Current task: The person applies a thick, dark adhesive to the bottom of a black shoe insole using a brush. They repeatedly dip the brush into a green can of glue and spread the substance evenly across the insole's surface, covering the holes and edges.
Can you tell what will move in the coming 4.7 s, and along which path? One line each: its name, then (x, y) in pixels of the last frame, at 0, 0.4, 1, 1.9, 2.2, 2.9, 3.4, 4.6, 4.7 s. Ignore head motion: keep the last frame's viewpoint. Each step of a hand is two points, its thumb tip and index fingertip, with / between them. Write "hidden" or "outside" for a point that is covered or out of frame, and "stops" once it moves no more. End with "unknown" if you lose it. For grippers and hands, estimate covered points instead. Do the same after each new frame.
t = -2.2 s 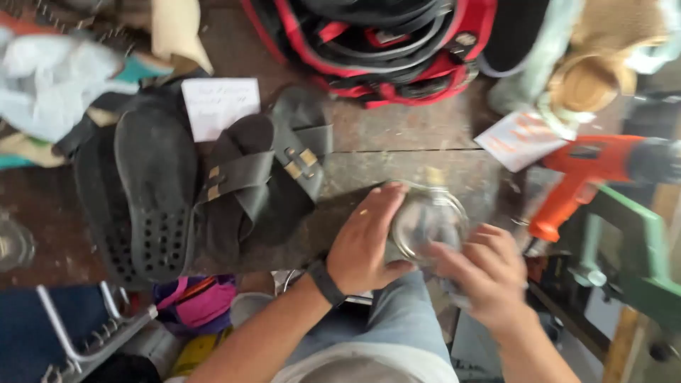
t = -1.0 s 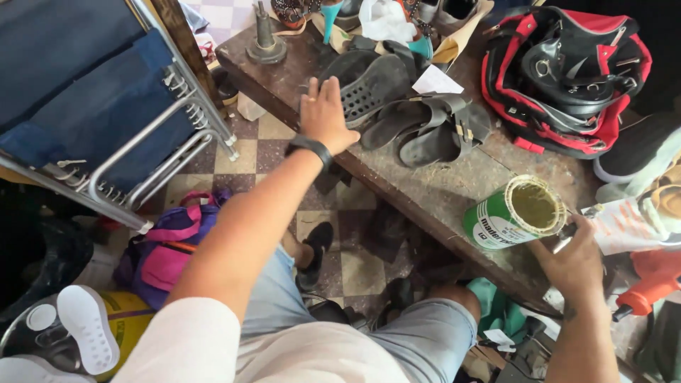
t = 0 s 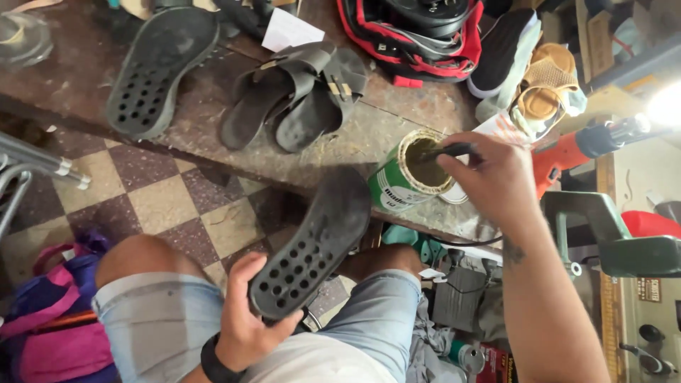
black perforated shoe sole: (316, 243) (344, 212) (324, 227) (318, 229) (321, 225) (316, 223) stops
black-handled glue brush: (452, 150) (458, 141) (493, 155) (505, 148) (519, 139) (362, 203) (369, 196) (387, 181) (385, 186)
left hand: (297, 312)/(260, 257) (336, 275)/(302, 228) (310, 298)/(272, 236) (294, 302)/(270, 239) (295, 299)/(272, 235) (280, 296)/(263, 231) stops
right hand: (443, 160)/(443, 146) (450, 148)/(452, 135) (511, 156)/(512, 155) (515, 158)/(516, 153) (529, 141)/(527, 129) (356, 201)/(361, 197) (359, 192)/(367, 191) (380, 174)/(389, 178) (380, 178)/(386, 181)

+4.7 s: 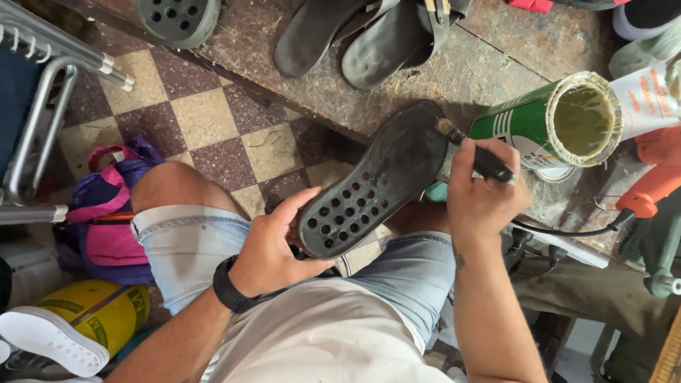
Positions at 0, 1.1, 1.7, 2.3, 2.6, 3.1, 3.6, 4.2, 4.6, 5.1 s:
black perforated shoe sole: (378, 181) (379, 179) (380, 180) (382, 174) (384, 173) (387, 175) (388, 177) (393, 168) stops
black-handled glue brush: (476, 151) (419, 196) (476, 150) (663, 129) (585, 115) (648, 132) (650, 137) (438, 190) (459, 162) (433, 204)
left hand: (332, 259)/(319, 185) (330, 259)/(319, 184) (332, 256)/(319, 183) (341, 252)/(317, 185) (345, 250)/(320, 182) stops
right hand: (471, 140)/(479, 145) (402, 191)/(412, 184) (470, 147)/(472, 143) (675, 143)/outside (571, 124)/(573, 109) (667, 148)/(662, 135) (680, 144)/(679, 132) (443, 186)/(453, 181) (457, 155)/(464, 153) (425, 196)/(430, 198)

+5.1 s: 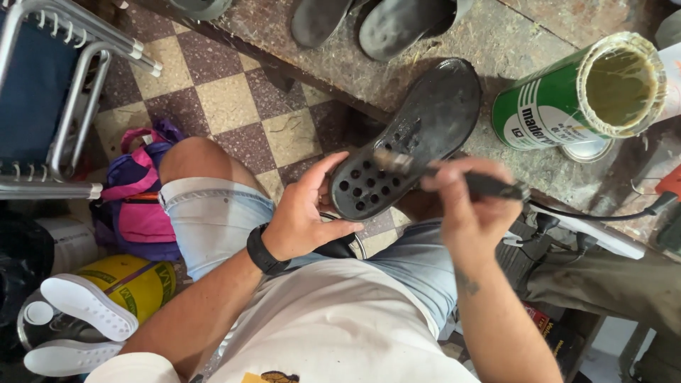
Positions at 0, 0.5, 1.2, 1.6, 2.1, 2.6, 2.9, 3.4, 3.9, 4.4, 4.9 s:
black perforated shoe sole: (410, 139) (410, 140) (409, 142) (407, 146) (413, 144) (414, 142) (421, 137) (424, 132) stops
black-handled glue brush: (449, 176) (418, 202) (584, 220) (641, 74) outside (678, 105) outside (446, 184) (456, 179) (439, 202) (467, 208)
left hand: (359, 224)/(342, 149) (364, 228)/(345, 151) (360, 227)/(344, 153) (361, 227)/(344, 150) (366, 225)/(349, 147) (367, 218)/(347, 142) (377, 222)/(360, 144) stops
right hand: (441, 167)/(446, 170) (403, 196)/(410, 192) (561, 208)/(547, 221) (628, 82)/(635, 64) outside outside outside (446, 173)/(455, 174) (449, 168)/(458, 172) (420, 195)/(448, 186) (444, 211)/(463, 192)

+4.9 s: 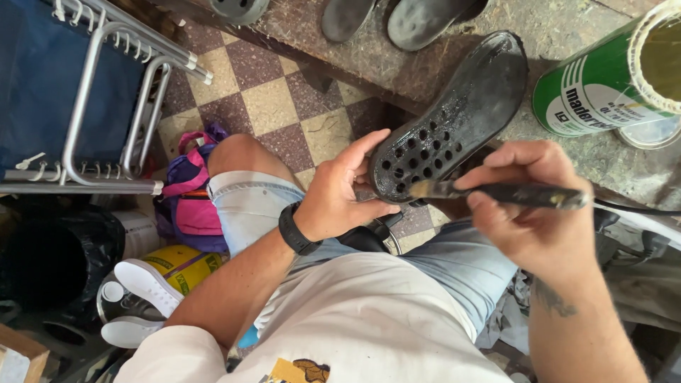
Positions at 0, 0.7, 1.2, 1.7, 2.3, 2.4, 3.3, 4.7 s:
black perforated shoe sole: (452, 117) (448, 119) (479, 123) (377, 142) (413, 167) (416, 171) (423, 172) (423, 170)
black-handled glue brush: (495, 194) (539, 133) outside outside outside outside (519, 153) (527, 127)
left hand: (399, 212)/(387, 131) (396, 208)/(379, 128) (436, 139)/(494, 155) (457, 156)/(423, 29) (350, 138)/(418, 146) (358, 142)/(423, 152) (374, 153)/(411, 130) (372, 158)/(413, 134)
right hand: (471, 198)/(490, 177) (522, 122)/(530, 125) outside (665, 52)/(672, 45) outside outside (527, 151)/(535, 151) (524, 117)/(532, 119)

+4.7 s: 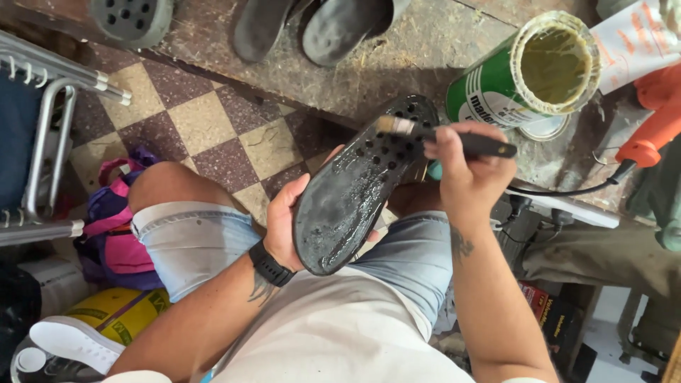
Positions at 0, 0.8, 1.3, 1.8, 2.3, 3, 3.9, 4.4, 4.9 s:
black perforated shoe sole: (360, 186) (361, 186) (361, 185) (362, 169) (358, 166) (360, 171) (362, 163) stops
black-handled glue brush: (447, 137) (422, 185) (457, 151) (660, 67) (596, 58) (629, 61) (405, 165) (416, 163) (421, 148)
left hand: (308, 181)/(346, 151) (307, 177)/(351, 158) (310, 175)/(362, 170) (310, 157)/(365, 155) (306, 159)/(356, 158) (309, 162)/(357, 158) (312, 161)/(340, 128) (314, 158)/(340, 127) (309, 148)/(350, 130)
right hand: (443, 129)/(451, 129) (410, 184)/(413, 184) (446, 148)/(443, 146) (679, 70)/outside (603, 57)/(600, 48) outside/(650, 81) (402, 160)/(409, 154) (408, 158)/(414, 154) (424, 145)/(429, 137)

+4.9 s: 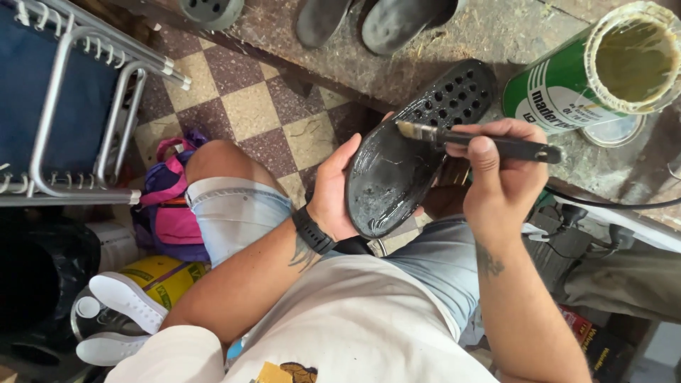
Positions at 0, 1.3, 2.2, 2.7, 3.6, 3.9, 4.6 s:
black perforated shoe sole: (412, 149) (415, 143) (406, 147) (404, 145) (408, 141) (410, 137) (412, 129)
black-handled glue brush: (477, 140) (503, 157) outside outside outside (559, 124) (435, 153)
left hand: (362, 131)/(403, 118) (361, 129)/(397, 116) (354, 130)/(407, 134) (353, 122)/(411, 124) (358, 121)/(393, 105) (358, 121)/(389, 100) (358, 116)/(390, 94)
right hand: (481, 136)/(486, 130) (496, 157)/(507, 145) outside outside outside (608, 121)/(584, 129) (421, 152)/(449, 142)

